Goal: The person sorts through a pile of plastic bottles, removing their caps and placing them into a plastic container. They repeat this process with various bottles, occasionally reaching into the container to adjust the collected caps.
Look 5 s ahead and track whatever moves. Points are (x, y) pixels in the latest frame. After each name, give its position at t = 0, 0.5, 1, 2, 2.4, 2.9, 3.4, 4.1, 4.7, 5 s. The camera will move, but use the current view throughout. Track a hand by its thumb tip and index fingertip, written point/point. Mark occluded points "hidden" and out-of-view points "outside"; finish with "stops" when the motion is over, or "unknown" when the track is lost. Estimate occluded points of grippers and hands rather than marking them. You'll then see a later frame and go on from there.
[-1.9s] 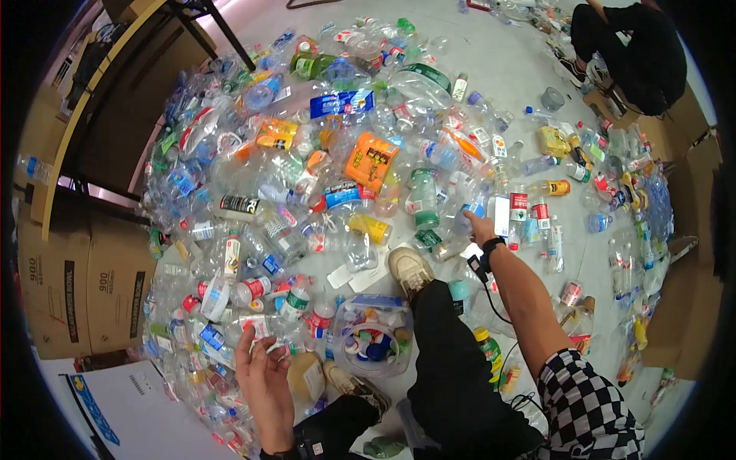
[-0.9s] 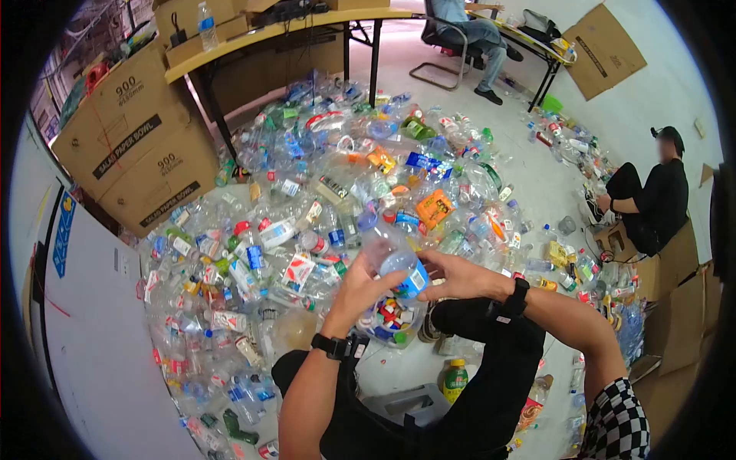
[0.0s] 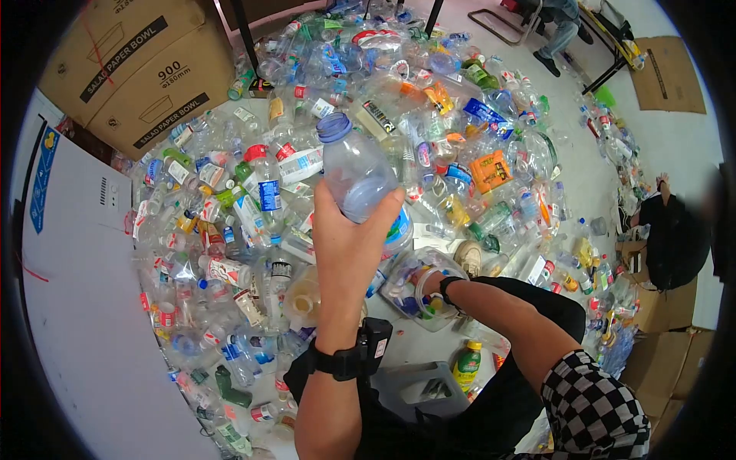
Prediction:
bluish clear bottle with blue label: (363, 184) (371, 184) (374, 183) (392, 188) (399, 191) (438, 233) (459, 242) (460, 238) stops
teal green bottle cap: hidden hidden hidden hidden hidden (507, 241) (511, 234) (504, 229) (506, 227) (495, 226)
left hand: (397, 192)/(352, 170) (406, 192)/(364, 171) (407, 193)/(368, 171) (424, 204)/(378, 176) (428, 212)/(382, 181) (437, 260)/(418, 205) (450, 267)/(453, 215) (445, 259)/(455, 210) (443, 254)/(457, 204) (444, 252)/(457, 204)
right hand: (414, 294)/(414, 286) (420, 294)/(415, 285) (416, 297)/(406, 291) (413, 306)/(401, 297) (433, 311)/(419, 300) (506, 257)/(498, 230) (510, 247)/(511, 221) (505, 240)/(505, 226) (502, 243)/(503, 216) (495, 245)/(498, 221)

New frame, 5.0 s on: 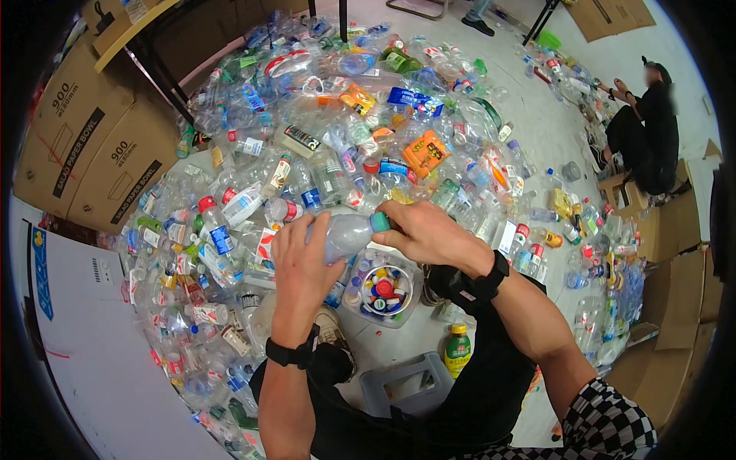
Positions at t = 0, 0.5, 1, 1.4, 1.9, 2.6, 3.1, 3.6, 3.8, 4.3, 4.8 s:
bluish clear bottle with blue label: (344, 239) (342, 244) (336, 237) (332, 223) (345, 219) (379, 263) (381, 289) (314, 218) (199, 206) hidden hidden
teal green bottle cap: (379, 222) (373, 217) (368, 215) (355, 249) (339, 270) (380, 203) (372, 214) (251, 182) hidden hidden hidden
left hand: (338, 259)/(327, 214) (344, 264)/(327, 221) (336, 259)/(320, 218) (338, 244)/(314, 206) (348, 240)/(315, 203) (389, 279)/(372, 229) (376, 306)/(390, 255) (311, 229)/(307, 201) (172, 247)/(206, 216) (177, 249)/(207, 229) (195, 241)/(219, 225)
right hand: (382, 241)/(384, 215) (378, 228)/(374, 207) (369, 230)/(371, 205) (359, 263)/(362, 233) (355, 280)/(351, 251) (381, 214)/(374, 202) (384, 208)/(363, 213) (395, 164)/(381, 169) (398, 163)/(387, 171) (388, 173)/(382, 179) (426, 166)/(418, 168)

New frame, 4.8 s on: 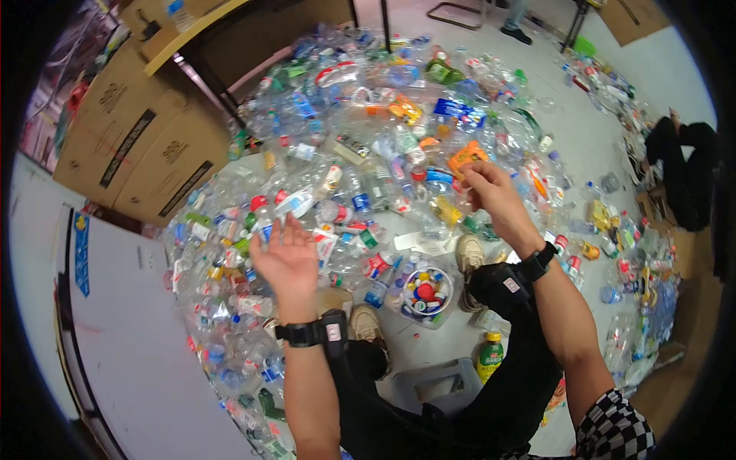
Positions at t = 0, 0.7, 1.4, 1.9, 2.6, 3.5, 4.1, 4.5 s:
left hand: (254, 231)/(277, 218) outside outside (328, 436)/(305, 432) (334, 413)/(326, 409) (355, 407)/(353, 411) (335, 398)/(327, 399) (348, 417)/(340, 416)
right hand: (467, 172)/(460, 175) (433, 220)/(432, 217) (388, 306)/(388, 296) (405, 309)/(406, 300) (424, 304)/(425, 299) (412, 312)/(411, 306) (426, 284)/(435, 304) (428, 301)/(432, 300)

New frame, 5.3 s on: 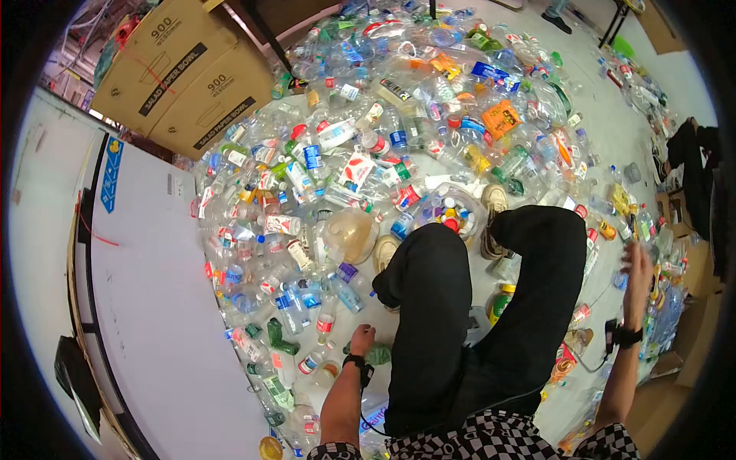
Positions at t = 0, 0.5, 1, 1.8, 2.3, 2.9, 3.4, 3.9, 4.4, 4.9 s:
clear bottle with white and light-blue label: hidden hidden (586, 266) (586, 266) (586, 266) (578, 271) (612, 245) (591, 113) (449, 150) (431, 176)
white bottle cap: hidden hidden hidden hidden hidden (565, 280) (622, 229) (637, 60) (492, 109) (486, 148)
left hand: (373, 327)/(368, 324) (370, 300)/(363, 288) (373, 294)/(373, 288) (405, 249)/(402, 237) (360, 226)/(353, 214) (328, 226)/(318, 216) (313, 208)/(302, 196) (449, 171)/(442, 126) (415, 198)/(408, 167) (389, 205)/(373, 180)
right hand: (636, 247)/(626, 244) (567, 325)/(563, 327) (554, 360)/(550, 367) (543, 386)/(539, 388) (580, 285)/(584, 286) (565, 276)/(566, 283) (602, 265)/(616, 253) (581, 182)/(571, 130) (496, 130)/(487, 114) (485, 140)/(487, 158)

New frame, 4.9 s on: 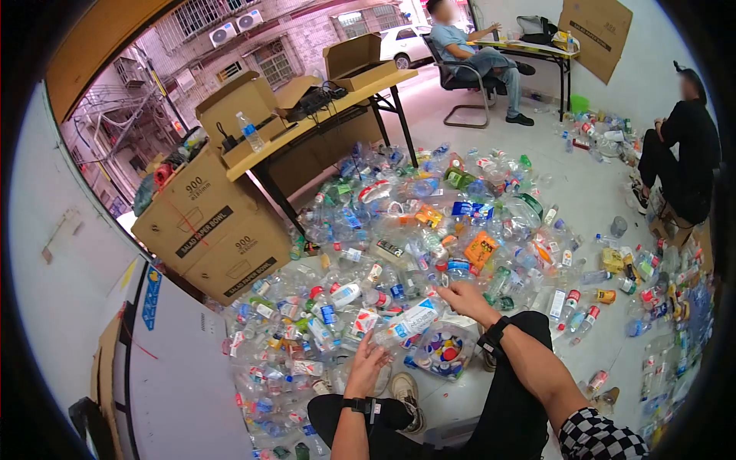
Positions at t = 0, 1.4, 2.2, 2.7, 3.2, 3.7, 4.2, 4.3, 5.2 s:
clear bottle with white and light-blue label: (408, 323) (383, 358) (381, 362) (384, 362) (380, 354) (383, 357) (381, 356) (380, 357) (324, 371)
white bottle cap: (443, 294) (413, 328) (404, 336) (413, 335) (413, 323) (414, 323) (409, 330) (409, 331) (404, 317)
left hand: (380, 348)/(369, 332) (349, 364)/(370, 372) (343, 369)/(364, 377) (346, 369)/(362, 374) (354, 377)/(349, 362) (351, 373)/(358, 367) (349, 371)/(359, 367) (350, 371)/(359, 367) (301, 388)/(313, 387)
right hand: (439, 291)/(447, 300) (407, 322)/(420, 328) (405, 341)/(400, 330) (408, 334)/(414, 337) (411, 321)/(418, 330) (411, 326)/(414, 328) (414, 337)/(406, 326) (415, 339)/(407, 328) (401, 326)/(399, 316)

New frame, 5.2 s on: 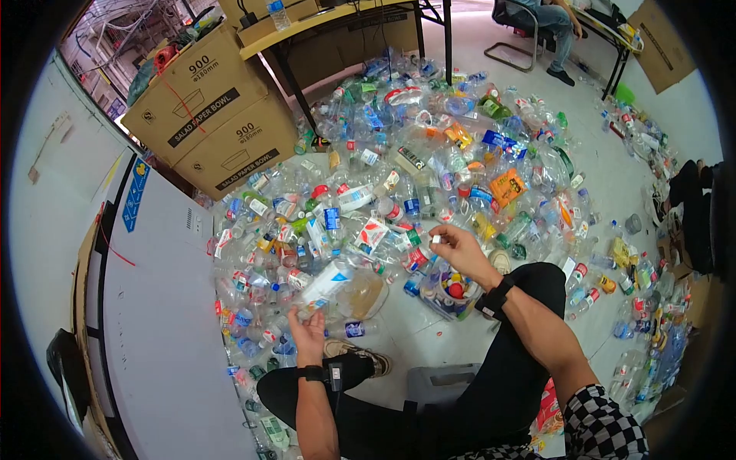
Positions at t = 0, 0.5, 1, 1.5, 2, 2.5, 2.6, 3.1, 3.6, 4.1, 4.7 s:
clear bottle with white and light-blue label: (323, 287) (308, 313) (314, 308) (312, 305) (313, 300) (313, 297) (314, 296) (314, 291) (317, 287) (322, 281) (325, 277)
white bottle cap: (437, 239) (438, 236) (442, 236) (445, 235) (451, 234) (456, 232) (458, 233) (463, 233) stops
left hand: (294, 307)/(306, 305) (278, 325)/(287, 325) (283, 322)/(289, 321) (282, 315)/(281, 315) (283, 308)/(275, 312) (286, 301)/(274, 306) (287, 300)/(274, 305) (292, 293)/(277, 294) (298, 290)/(278, 289) (314, 285)/(290, 277) (333, 285)/(308, 271)

